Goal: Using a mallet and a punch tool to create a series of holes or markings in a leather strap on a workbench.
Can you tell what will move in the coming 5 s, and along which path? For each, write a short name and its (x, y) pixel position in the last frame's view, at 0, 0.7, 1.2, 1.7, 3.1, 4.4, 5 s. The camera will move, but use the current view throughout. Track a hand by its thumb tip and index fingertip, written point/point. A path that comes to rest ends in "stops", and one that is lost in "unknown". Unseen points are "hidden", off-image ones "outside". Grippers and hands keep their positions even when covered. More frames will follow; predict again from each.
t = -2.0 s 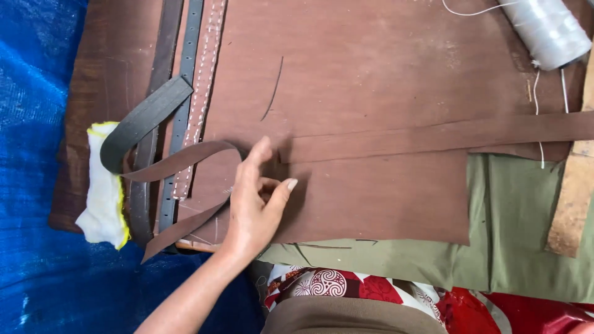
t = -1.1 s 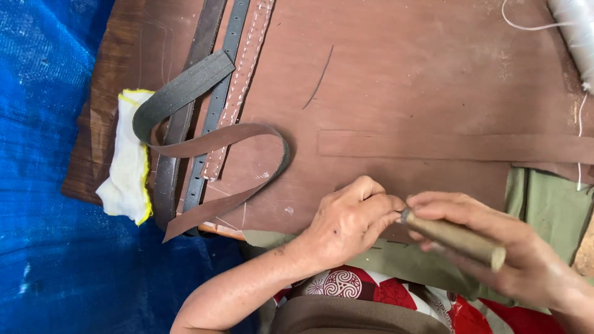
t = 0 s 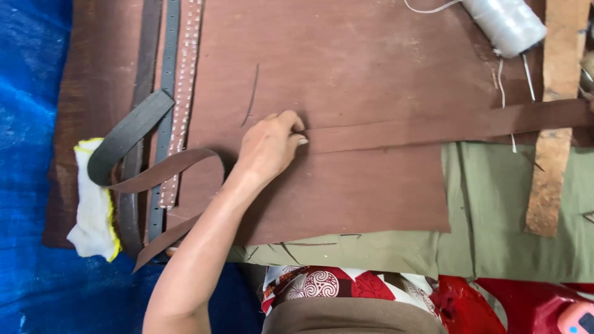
wooden-handled awl: (468, 99) (365, 118) (327, 115) (324, 117) (289, 139) (277, 152) (282, 153)
chisel with dark wooden handle: hidden hidden hidden hidden hidden (587, 87) outside
long plain brown leather strap: (445, 128) (465, 127) (457, 137) stops
flat tan wooden slat: (561, 83) (561, 83) (561, 83) (561, 83) (561, 83) (561, 83) outside
left hand: (297, 141)/(297, 130) (287, 147)/(285, 132) (289, 149)/(291, 133) (288, 149)/(291, 133) (278, 177)/(274, 110) (311, 148)/(306, 153) (318, 149)/(310, 153)

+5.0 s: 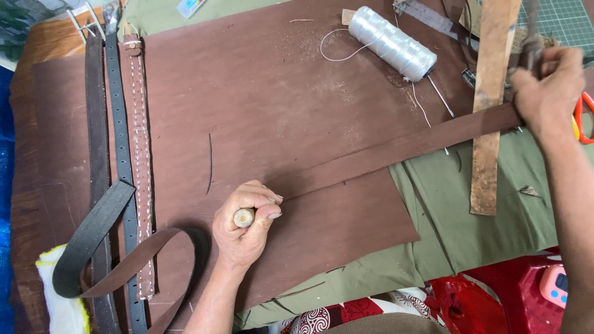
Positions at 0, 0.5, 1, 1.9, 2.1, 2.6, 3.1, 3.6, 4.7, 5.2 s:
wooden-handled awl: (244, 218) (243, 217) (224, 208) (254, 202) (253, 199) (214, 202) (210, 196) (176, 191) (299, 155) (294, 160)
chisel with dark wooden handle: (531, 51) (474, 72) (402, 99) (286, 188) (280, 171) (346, 115) (338, 118) stops
long plain brown leather strap: (404, 148) (404, 148) (404, 148) (404, 148) (404, 148) (404, 148) (391, 149) (388, 154) (368, 156) (368, 156)
flat tan wooden slat: (489, 88) (419, 111) stops
left hand: (276, 205)/(270, 211) (278, 202)/(272, 208) (254, 197)/(250, 204) (278, 195)/(283, 195) (281, 195)/(287, 194) (239, 191)/(237, 197) (228, 196)/(221, 173) (181, 183)/(164, 172) (269, 229)/(266, 205) (265, 231)/(265, 207)

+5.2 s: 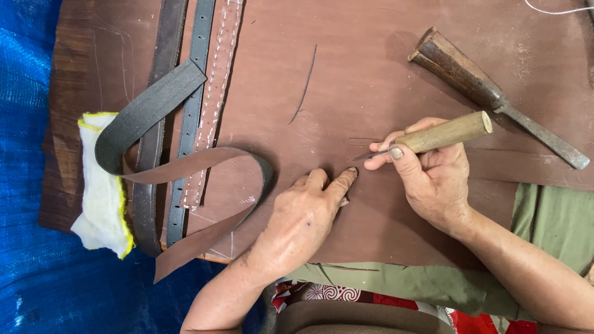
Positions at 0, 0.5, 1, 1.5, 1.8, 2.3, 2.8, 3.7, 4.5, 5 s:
wooden-handled awl: (432, 137) (429, 137) (428, 138) (427, 139) (425, 141) (417, 146) (376, 169) (381, 183) (377, 175) (383, 176)
chisel with dark wooden handle: (492, 96) (492, 96) (492, 96) (492, 96) (492, 96) (492, 96) (492, 96) (461, 194) (493, 106) (489, 110)
left hand: (337, 195)/(349, 170) (329, 195)/(348, 168) (333, 195)/(348, 168) (336, 195)/(348, 168) (336, 196)/(348, 168) (334, 193)/(348, 168) (372, 182)/(389, 143) (379, 186)/(389, 190) (392, 190)/(387, 181) (390, 199)/(393, 168)
right hand: (395, 146)/(401, 139) (392, 145)/(394, 143) (392, 146)/(396, 140) (390, 148)/(395, 142) (388, 147)/(381, 152) (377, 158)/(398, 140) (364, 177)/(376, 146) (435, 223)/(453, 162) (456, 110)/(468, 77) (367, 173)/(364, 173)

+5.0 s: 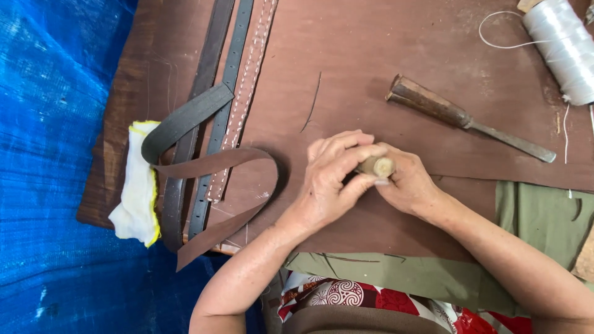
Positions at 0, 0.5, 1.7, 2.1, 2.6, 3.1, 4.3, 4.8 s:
wooden-handled awl: (378, 166) (387, 145) (409, 153) (428, 140) (417, 148) (413, 151) (408, 151) (386, 157)
left hand: (382, 177)/(383, 151) (342, 165)/(335, 161) (338, 165)/(346, 162) (341, 166)/(345, 154) (340, 165)/(342, 156) (340, 166)/(343, 155) (341, 165)/(344, 156) (384, 163)/(389, 140)
right hand: (365, 170)/(363, 170) (363, 158)/(357, 153) (364, 157)/(366, 152) (380, 154)/(385, 150) (371, 157)/(376, 152) (368, 158)/(373, 153) (367, 157)/(371, 153) (377, 173)/(381, 178)

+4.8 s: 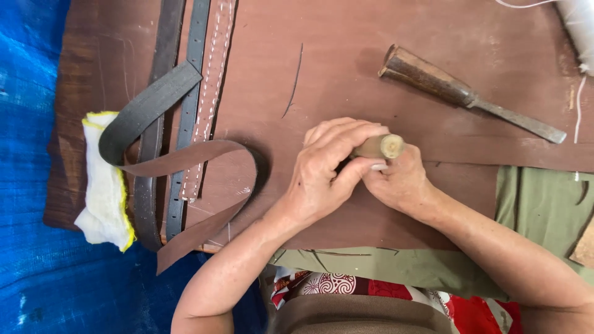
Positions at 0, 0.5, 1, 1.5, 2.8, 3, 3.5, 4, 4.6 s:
wooden-handled awl: (379, 147) (374, 150) (363, 153) (366, 149) (407, 146) (422, 118) (418, 141) (411, 140) (408, 140)
chisel with dark wooden handle: (467, 96) (470, 96) (461, 170) (488, 111) (461, 99) stops
left hand: (375, 159)/(381, 132) (379, 166)/(377, 144) (375, 165)/(374, 157) (372, 166)/(372, 147) (333, 151)/(339, 144) (335, 150)/(338, 145) (323, 145)/(335, 141) stops
right hand: (369, 161)/(374, 167) (436, 106)/(444, 67) (439, 188)/(441, 130) (451, 131)/(468, 67) (359, 149)/(360, 148) (368, 139)/(370, 143) (362, 143)/(366, 148) stops

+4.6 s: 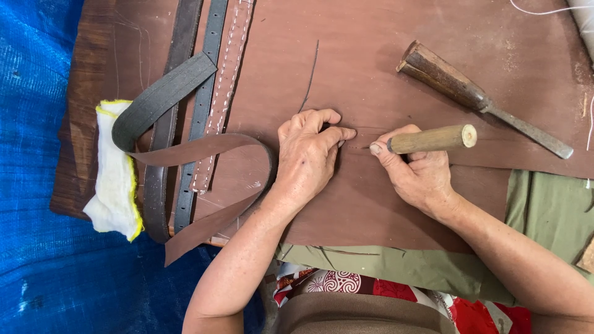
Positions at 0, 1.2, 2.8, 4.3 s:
wooden-handled awl: (423, 140) (397, 150) (367, 146) (474, 97)
chisel with dark wooden handle: (478, 100) (478, 100) (439, 147) (471, 98)
left hand: (337, 143)/(349, 138) (402, 164)/(405, 129) (383, 159)/(364, 161) (354, 143)/(357, 139)
right hand: (377, 142)/(380, 146) (377, 156)/(379, 155) (439, 166)/(446, 116) (405, 120)/(402, 138)

